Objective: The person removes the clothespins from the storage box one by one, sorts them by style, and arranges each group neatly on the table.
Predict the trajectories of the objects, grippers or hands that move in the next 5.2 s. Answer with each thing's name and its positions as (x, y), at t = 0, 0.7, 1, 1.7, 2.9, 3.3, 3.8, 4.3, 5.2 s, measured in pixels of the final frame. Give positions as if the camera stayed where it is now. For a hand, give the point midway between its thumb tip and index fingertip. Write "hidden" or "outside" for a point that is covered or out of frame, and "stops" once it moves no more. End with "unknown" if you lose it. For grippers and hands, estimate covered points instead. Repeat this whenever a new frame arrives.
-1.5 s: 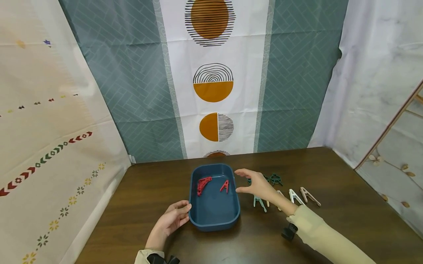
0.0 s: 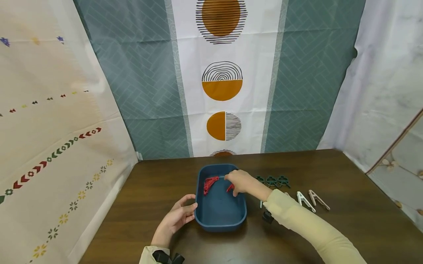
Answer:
red clothespin: (231, 188) (224, 191) (220, 190) (221, 191) (235, 193) (242, 194) (253, 196) (266, 211) (270, 227)
right hand: (227, 189) (220, 194) (212, 194) (216, 196) (228, 195) (235, 196) (246, 199) (259, 212) (263, 228)

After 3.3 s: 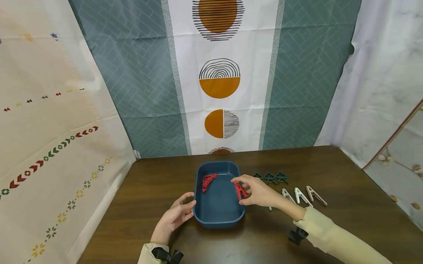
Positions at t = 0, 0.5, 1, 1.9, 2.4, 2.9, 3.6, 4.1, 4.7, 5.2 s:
red clothespin: (241, 191) (251, 193) (264, 207) (269, 223) stops
red clothespin: (210, 179) (210, 179) (210, 179) (210, 179) (210, 179) (210, 179) (210, 179) (210, 179) (210, 179) (207, 191)
right hand: (233, 193) (244, 195) (257, 209) (261, 224) (255, 213) (237, 196) (223, 188) (215, 183) (209, 181) (208, 188)

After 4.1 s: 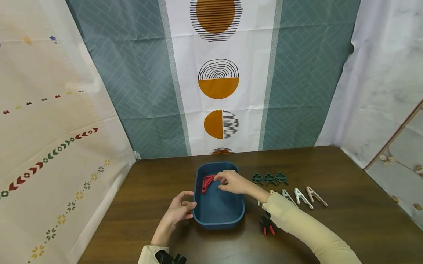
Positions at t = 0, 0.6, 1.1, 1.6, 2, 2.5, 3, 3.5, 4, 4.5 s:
red clothespin: (209, 180) (209, 180) (207, 192) (211, 201) (211, 201) (212, 199) (215, 190) (224, 186) (238, 185) (255, 195)
right hand: (215, 185) (209, 182) (207, 189) (209, 199) (209, 200) (211, 197) (216, 190) (225, 187) (240, 188) (255, 197)

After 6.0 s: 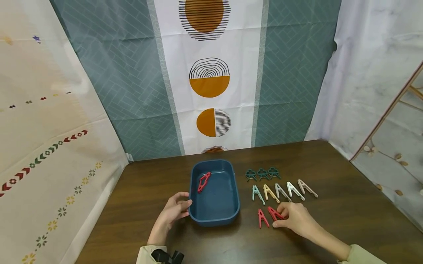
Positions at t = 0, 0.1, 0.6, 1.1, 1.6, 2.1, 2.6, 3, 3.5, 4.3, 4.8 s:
red clothespin: (206, 177) (206, 177) (206, 177) (206, 177) (206, 177) (206, 177) (206, 177) (206, 177) (206, 177) (202, 184) (203, 185)
right hand: (273, 220) (272, 220) (264, 204) (246, 193) (235, 186) (222, 178) (215, 175) (210, 174) (206, 175) (200, 186) (200, 187)

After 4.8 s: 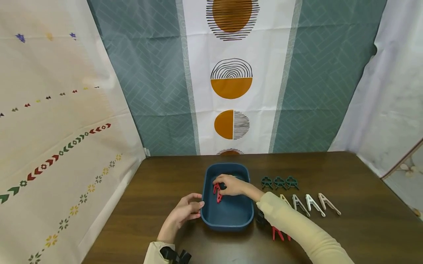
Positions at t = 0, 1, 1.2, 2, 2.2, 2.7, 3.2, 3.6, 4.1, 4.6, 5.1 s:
red clothespin: (217, 188) (217, 184) (219, 186) (234, 191) (240, 194) (251, 199) (264, 203) (275, 208) (284, 215) (296, 223) (305, 229)
right hand: (214, 189) (215, 184) (217, 187) (232, 192) (237, 195) (248, 200) (261, 204) (272, 207) (282, 214) (294, 219) (302, 226)

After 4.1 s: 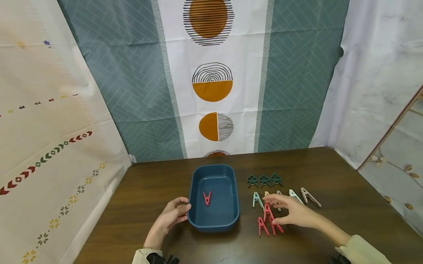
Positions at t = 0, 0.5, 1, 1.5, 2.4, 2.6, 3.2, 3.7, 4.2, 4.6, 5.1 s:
red clothespin: (268, 211) (279, 217) (287, 223) (290, 226) (288, 224) (288, 224) (288, 224) (288, 224) (288, 224) hidden hidden
right hand: (266, 210) (277, 214) (285, 220) (287, 225) (279, 214) (273, 212) (258, 206) (248, 201) (233, 193) (219, 195) (208, 194)

